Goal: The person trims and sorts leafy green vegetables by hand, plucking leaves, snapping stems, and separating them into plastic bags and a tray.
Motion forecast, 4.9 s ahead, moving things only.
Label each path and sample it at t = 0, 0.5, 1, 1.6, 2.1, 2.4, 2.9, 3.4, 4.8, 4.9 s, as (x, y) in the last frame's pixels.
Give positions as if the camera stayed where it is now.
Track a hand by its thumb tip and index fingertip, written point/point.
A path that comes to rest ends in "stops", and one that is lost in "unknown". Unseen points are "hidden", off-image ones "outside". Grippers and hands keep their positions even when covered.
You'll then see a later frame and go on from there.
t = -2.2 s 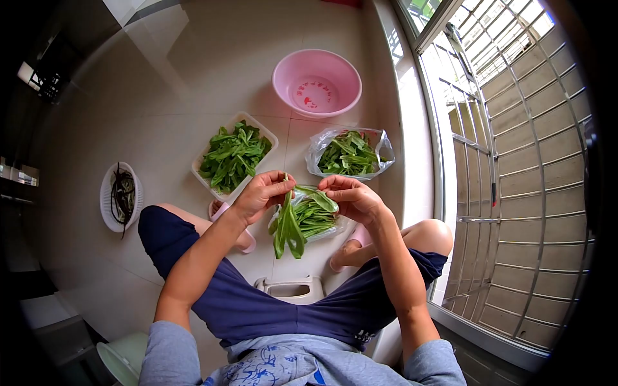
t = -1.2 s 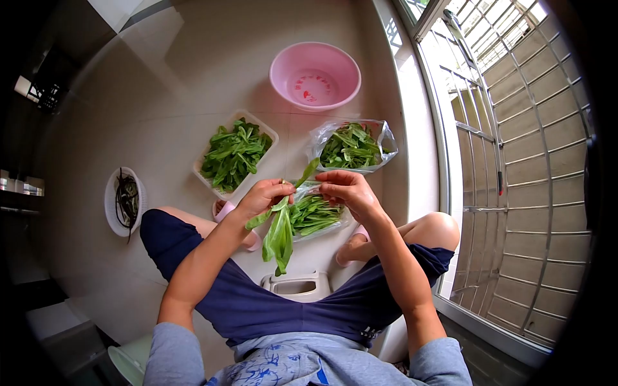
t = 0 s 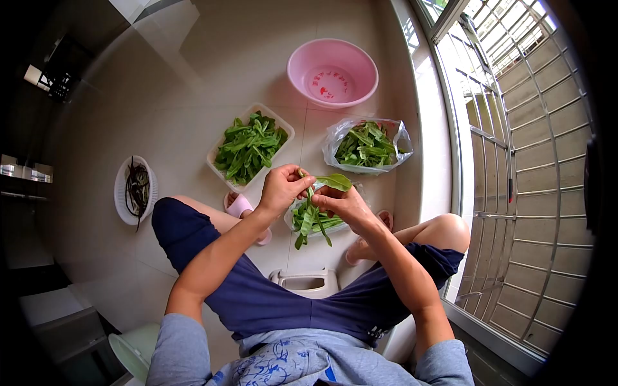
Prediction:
leafy green stalk: (309, 207) (310, 207) (315, 211) (306, 200) (302, 230) (296, 233) (292, 234) (287, 231) (260, 238) (259, 236)
left hand: (313, 178)/(310, 181) (316, 182)/(314, 185) (316, 181)/(316, 183) (294, 162)/(297, 163) (324, 198)/(328, 197) (326, 203)/(327, 202) (322, 203)/(322, 202) (314, 195)/(314, 195) (277, 196)/(278, 200) (272, 192)/(274, 196)
right hand: (315, 197)/(315, 200) (322, 191)/(318, 192) (323, 191)/(318, 191) (344, 171)/(338, 171) (338, 173)/(334, 173) (334, 179)/(330, 179) (330, 193)/(332, 194) (393, 150)/(393, 144) (281, 133)/(280, 127) (272, 133)/(273, 127)

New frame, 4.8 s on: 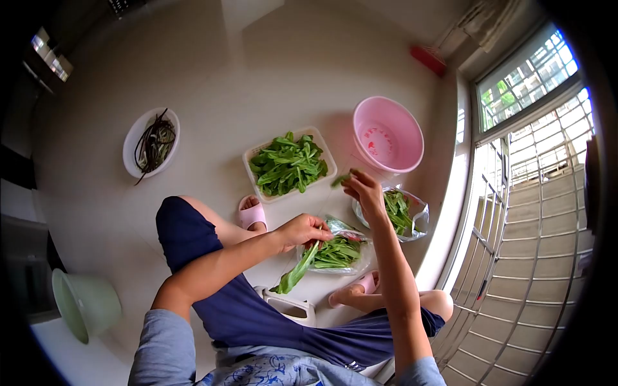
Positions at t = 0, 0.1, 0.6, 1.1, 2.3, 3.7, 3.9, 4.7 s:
leafy green stalk: (299, 265) (299, 264) (273, 189) (284, 190) (378, 241) (383, 257) (379, 257) (386, 258)
left hand: (333, 235)/(331, 238) (330, 230)/(329, 234) (253, 144)/(257, 146) (265, 147)/(267, 148) (389, 219)/(387, 220) (391, 219)/(386, 221) (389, 225)/(384, 226) (394, 219)/(394, 219)
right hand: (352, 179)/(350, 171) (341, 173)/(340, 166) (300, 194)/(298, 189) (308, 176)/(305, 173) (383, 235)/(383, 235) (383, 242)/(387, 240) (380, 242)/(381, 239) (390, 237)/(387, 244)

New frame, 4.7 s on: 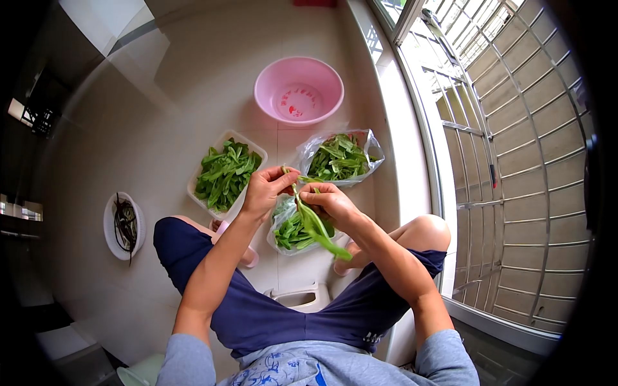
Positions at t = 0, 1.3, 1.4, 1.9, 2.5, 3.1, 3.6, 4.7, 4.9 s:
leafy green stalk: (311, 217) (305, 213) (306, 215) (301, 209) (217, 157) (224, 171) (229, 183) hidden hidden
left hand: (294, 176)/(297, 174) (290, 171)/(292, 170) (290, 171)/(291, 170) (289, 172)/(290, 172) (208, 152)/(211, 151) unknown
right hand: (302, 194)/(303, 202) (305, 194)/(303, 198) (307, 194)/(305, 197) (292, 198)/(294, 201) (302, 161)/(299, 170) (222, 139)/(225, 142) (242, 185)/(241, 162) (313, 205)/(312, 205) (326, 159)/(324, 155)

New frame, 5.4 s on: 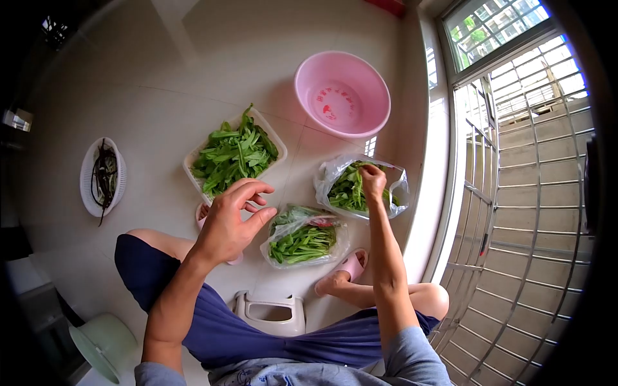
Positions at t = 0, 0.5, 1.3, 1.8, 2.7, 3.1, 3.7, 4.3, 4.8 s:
small green leaf: (361, 172) (359, 243) hidden hidden hidden hidden hidden hidden hidden
left hand: (270, 212)/(272, 193) (329, 245)/(333, 239) (321, 231)/(324, 225) (319, 232)/(322, 223) (313, 225)/(314, 218) (318, 229)/(319, 221) unknown
right hand: (361, 167)/(362, 168) (382, 226)/(373, 225) (371, 216)/(365, 211) (366, 235)/(362, 231) (342, 206)/(338, 204) (382, 206)/(378, 201) (395, 194)/(391, 180) (338, 224)/(334, 221) (320, 239)/(320, 229)

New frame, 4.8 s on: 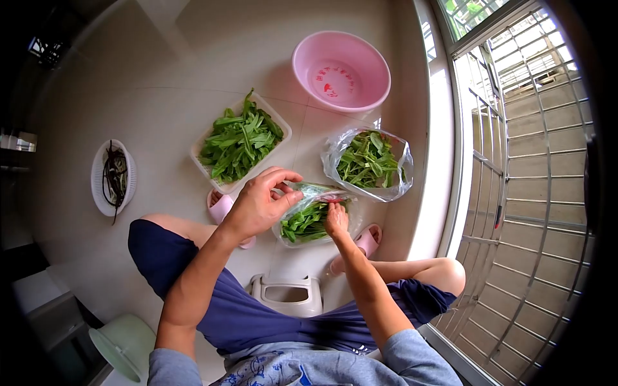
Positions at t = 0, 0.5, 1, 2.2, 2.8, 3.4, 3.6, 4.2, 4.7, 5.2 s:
broad green leaf: hidden hidden (336, 210) (353, 212) (352, 213) (337, 201) (337, 196) (332, 206) (399, 183) (413, 178)
left hand: (299, 196)/(300, 182) (298, 195)/(297, 181) (314, 207)/(315, 192) (337, 227)/(338, 221) (329, 220)/(331, 215) (319, 206)/(322, 204) (319, 203)/(321, 201) (325, 209)/(326, 210) (345, 204)/(345, 205) (355, 144)/(351, 138)
right hand: (332, 215)/(331, 206) (336, 203)/(336, 199) (339, 210)/(334, 213) (379, 205)/(371, 195) (374, 210)/(372, 213) (399, 185)/(397, 173) (406, 178)/(410, 160) (342, 219)/(342, 217) (416, 185)/(413, 180) (429, 182)/(428, 176)

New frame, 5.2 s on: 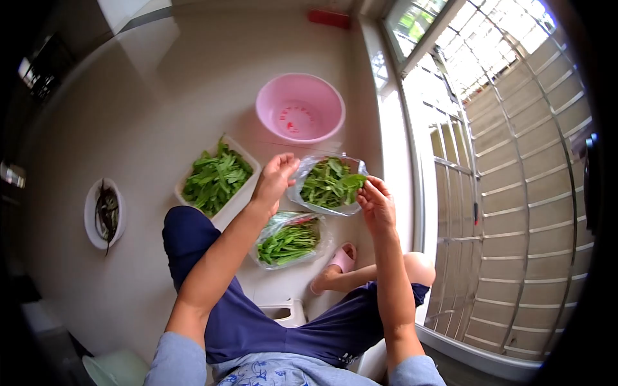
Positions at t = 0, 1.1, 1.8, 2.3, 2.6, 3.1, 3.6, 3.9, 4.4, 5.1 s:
leafy green plant with long stems: hidden hidden hidden hidden hidden hidden (292, 258) (280, 264) (284, 259) (284, 253)
left hand: (295, 160)/(295, 157) (173, 168)/(171, 160) (217, 164)/(228, 165) (224, 171)/(232, 171) (229, 175)/(238, 173) (234, 181)/(243, 179) (251, 192)/(257, 189) (297, 256)/(300, 236) (295, 243)/(297, 233) (281, 232)/(280, 228)
right hand: (368, 182)/(367, 178) (312, 233)/(310, 235) (303, 224)/(301, 215) (304, 224)/(304, 221) (295, 235)/(287, 222) (308, 244)/(303, 228) (315, 253)/(313, 249) (315, 256)/(312, 244) (335, 244)/(333, 235) (316, 249)/(312, 244)

